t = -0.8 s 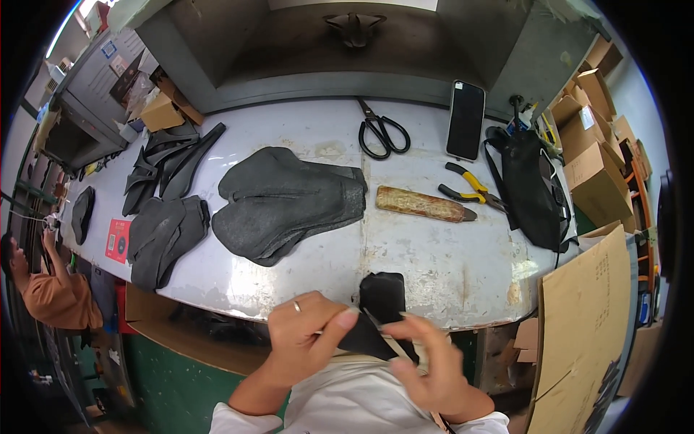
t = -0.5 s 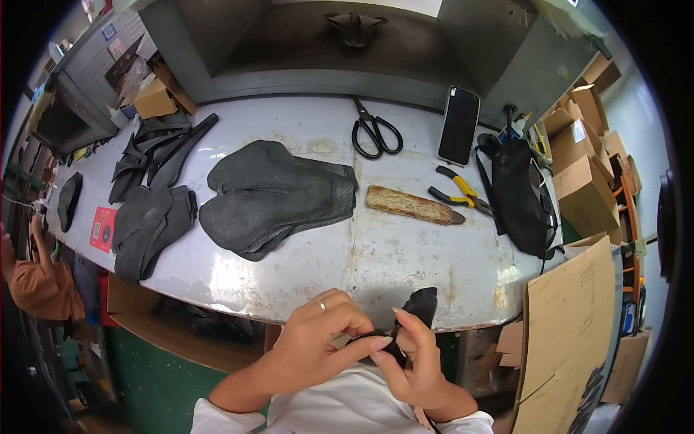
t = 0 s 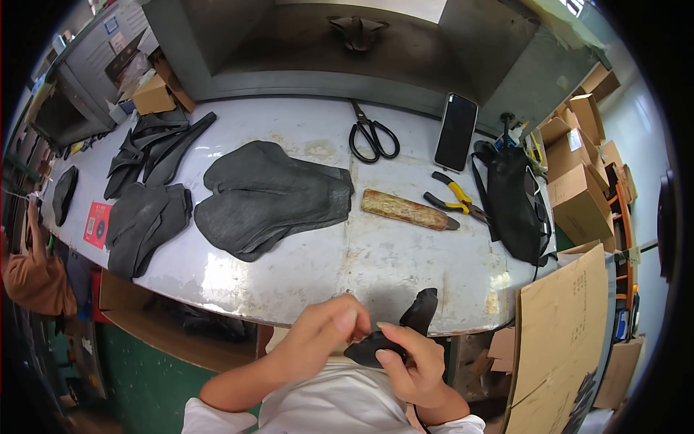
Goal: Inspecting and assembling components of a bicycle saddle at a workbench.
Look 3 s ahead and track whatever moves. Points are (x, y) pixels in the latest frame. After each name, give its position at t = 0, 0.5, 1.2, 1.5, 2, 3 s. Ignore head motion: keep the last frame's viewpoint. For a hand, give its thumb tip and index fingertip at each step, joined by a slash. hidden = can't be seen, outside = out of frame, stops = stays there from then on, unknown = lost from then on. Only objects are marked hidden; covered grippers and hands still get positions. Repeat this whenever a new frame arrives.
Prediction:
black V-shaped leather piece with connecting strap: (386, 342) (369, 375) (378, 342) (382, 332) (390, 308) (358, 279)
left hand: (365, 322)/(358, 333) (357, 344)/(360, 347) (362, 326)/(354, 343) (367, 327)/(362, 334) (392, 329)/(392, 321) (326, 297)/(347, 333)
right hand: (378, 355)/(386, 326) (384, 360)/(374, 307) (391, 346)/(412, 281) (400, 326)/(422, 272) (415, 302)/(430, 261) (459, 344)/(405, 285)

